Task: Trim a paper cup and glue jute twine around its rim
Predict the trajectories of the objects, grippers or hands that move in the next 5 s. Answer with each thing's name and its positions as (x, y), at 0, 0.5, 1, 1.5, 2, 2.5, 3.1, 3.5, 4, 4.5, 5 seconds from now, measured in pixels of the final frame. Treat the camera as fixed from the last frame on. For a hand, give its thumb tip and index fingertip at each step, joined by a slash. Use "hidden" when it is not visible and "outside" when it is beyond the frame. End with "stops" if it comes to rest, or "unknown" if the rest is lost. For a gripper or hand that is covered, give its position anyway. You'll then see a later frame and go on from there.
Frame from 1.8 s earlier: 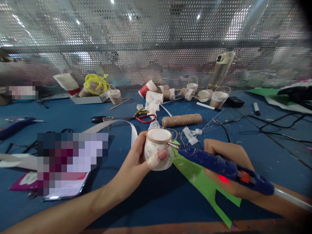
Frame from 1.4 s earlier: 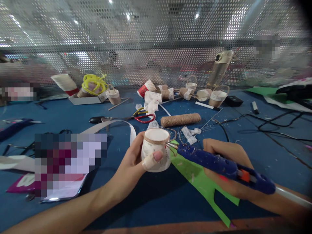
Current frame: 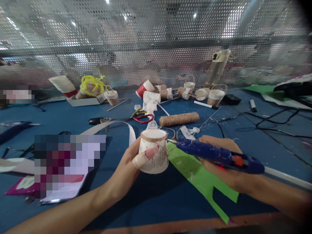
white printed paper cup: (154, 151) (156, 155) (165, 156) (165, 156) (167, 158) (168, 159) (168, 159) (166, 157) (167, 159) (167, 159) (156, 146)
blue hot glue gun: (218, 156) (214, 146) (209, 155) (216, 145) (211, 144) (211, 147) (209, 146) (210, 142) (208, 142) (210, 144) (218, 147)
left hand: (152, 148)/(160, 137) (155, 151)/(163, 138) (172, 155)/(169, 141) (173, 156)/(170, 141) (175, 161)/(172, 144) (175, 164)/(172, 145) (175, 164)/(173, 147) (166, 149)/(173, 138) (167, 152)/(176, 143) (172, 157)/(176, 144) (158, 147)/(159, 132)
right hand: (202, 159)/(211, 163) (198, 153)/(207, 158) (181, 167)/(189, 152) (187, 149)/(193, 146) (186, 150)/(192, 150) (186, 149)/(194, 150) (185, 149)/(193, 151) (184, 148)/(189, 143) (183, 149)/(189, 145) (183, 152)/(189, 146) (193, 150)/(205, 155)

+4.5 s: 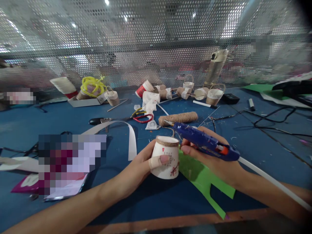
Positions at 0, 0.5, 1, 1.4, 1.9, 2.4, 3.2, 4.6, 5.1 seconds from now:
white printed paper cup: (165, 157) (154, 145) (155, 146) (155, 147) (154, 149) (155, 148) (155, 150) (155, 151) (157, 151)
blue hot glue gun: (207, 142) (215, 145) (216, 152) (216, 158) (217, 153) (220, 160) (221, 161) (219, 157) (222, 138)
left hand: (171, 155)/(174, 142) (156, 146)/(158, 131) (156, 148)/(157, 133) (157, 149)/(156, 133) (154, 153)/(155, 135) (157, 152)/(157, 135) (157, 153)/(162, 139) (153, 150)/(160, 140) (159, 149)/(165, 138)
right hand: (181, 150)/(187, 145) (191, 148)/(202, 152) (197, 154)/(204, 158) (198, 158)/(213, 161) (200, 154)/(212, 159) (200, 158)/(216, 162) (201, 159)/(216, 163) (200, 158)/(213, 162) (198, 141)/(204, 145)

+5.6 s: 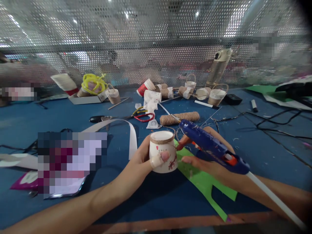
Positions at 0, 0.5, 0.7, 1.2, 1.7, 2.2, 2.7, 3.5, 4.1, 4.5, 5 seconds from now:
white printed paper cup: (163, 151) (164, 152) (164, 152) (163, 150) (164, 154) (166, 157) (167, 159) (166, 157) (162, 148) (160, 151) (158, 149)
blue hot glue gun: (213, 146) (208, 148) (212, 146) (220, 144) (219, 137) (216, 136) (214, 137) (212, 138) (211, 144) (216, 151) (218, 158)
left hand: (169, 150)/(169, 137) (170, 152)/(170, 138) (169, 151)/(170, 138) (170, 151)/(167, 139) (169, 155)/(170, 143) (171, 159)/(173, 144) (171, 161)/(174, 145) (169, 158)/(173, 144) (160, 140)/(169, 133) (163, 146)/(167, 135) (159, 146)/(165, 133)
right hand: (182, 161)/(188, 145) (183, 160)/(189, 148) (183, 155)/(189, 147) (188, 150)/(194, 144) (186, 146)/(192, 147) (185, 147)/(191, 146) (184, 147)/(191, 145) (183, 147)/(189, 143) (183, 152)/(185, 141) (189, 155)/(193, 152) (197, 159)/(207, 162)

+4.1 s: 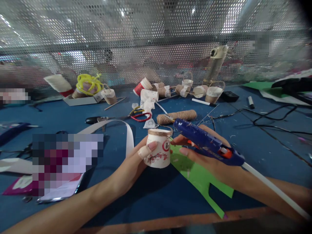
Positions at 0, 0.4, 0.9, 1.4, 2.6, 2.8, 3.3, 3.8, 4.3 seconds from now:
white printed paper cup: (158, 148) (156, 151) (154, 149) (152, 148) (152, 150) (152, 150) (153, 151) (157, 154) (157, 153)
blue hot glue gun: (207, 142) (211, 149) (214, 156) (217, 157) (217, 161) (216, 158) (214, 146) (202, 141) (224, 148)
left hand: (156, 140)/(166, 132) (159, 146)/(164, 134) (154, 146)/(161, 133) (153, 149)/(154, 133) (156, 151)/(159, 137) (154, 151)/(158, 136) (155, 150)/(159, 135) (160, 155)/(164, 139) (162, 153)/(164, 140)
right hand: (180, 151)/(181, 140) (185, 154)/(189, 150) (194, 158)/(203, 160) (197, 157)/(211, 159) (197, 158)/(213, 162) (198, 157)/(212, 161) (196, 150)/(204, 155) (179, 151)/(179, 135) (187, 155)/(193, 148)

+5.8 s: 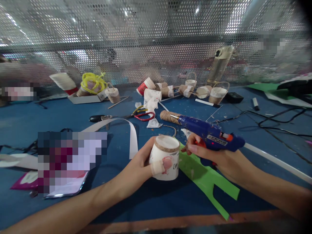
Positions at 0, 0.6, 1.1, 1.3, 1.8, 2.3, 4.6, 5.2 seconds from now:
white printed paper cup: (165, 158) (167, 160) (168, 162) (168, 162) (165, 154) (162, 151) (170, 155) (160, 147)
blue hot glue gun: (211, 134) (208, 134) (207, 135) (208, 135) (212, 135) (208, 141) hidden (225, 142)
left hand: (171, 159)/(173, 145) (173, 162)/(175, 146) (175, 165)/(177, 148) (173, 164)/(177, 149) (166, 146)/(173, 137) (163, 143)/(168, 135) (175, 172)/(173, 144) (161, 150)/(163, 133)
right hand: (188, 146)/(192, 150) (187, 146)/(190, 149) (185, 148)/(190, 150) (185, 147)/(191, 150) (184, 147)/(183, 142) (185, 150)/(185, 136) unknown

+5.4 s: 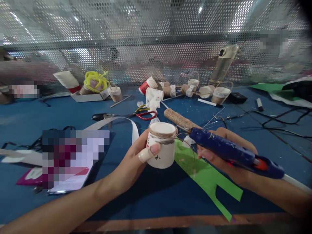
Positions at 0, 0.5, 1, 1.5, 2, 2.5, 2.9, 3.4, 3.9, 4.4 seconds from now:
white printed paper cup: (161, 145) (161, 146) (160, 143) (158, 141) (157, 141) (157, 142) (154, 139) (178, 182) (185, 195) (182, 188)
blue hot glue gun: (232, 152) (229, 163) (229, 168) (228, 168) (226, 164) (228, 165) (226, 146) (195, 126) (188, 127) (190, 128)
left hand: (159, 143)/(169, 130) (159, 144)/(168, 130) (162, 147)/(162, 129) (166, 149)/(160, 128) (166, 148)/(158, 127) (166, 149)/(158, 129) (157, 136)/(159, 125) (182, 192)/(196, 170) (191, 227)/(206, 184) (184, 205)/(200, 174)
right hand: (200, 154)/(209, 153) (202, 165)/(217, 164) (204, 163)/(220, 163) (206, 162)/(217, 163) (202, 159)/(215, 164) (204, 160)/(218, 164) (204, 143)/(213, 148) (199, 139)/(196, 128) (200, 137)/(189, 128) (198, 138)/(190, 129)

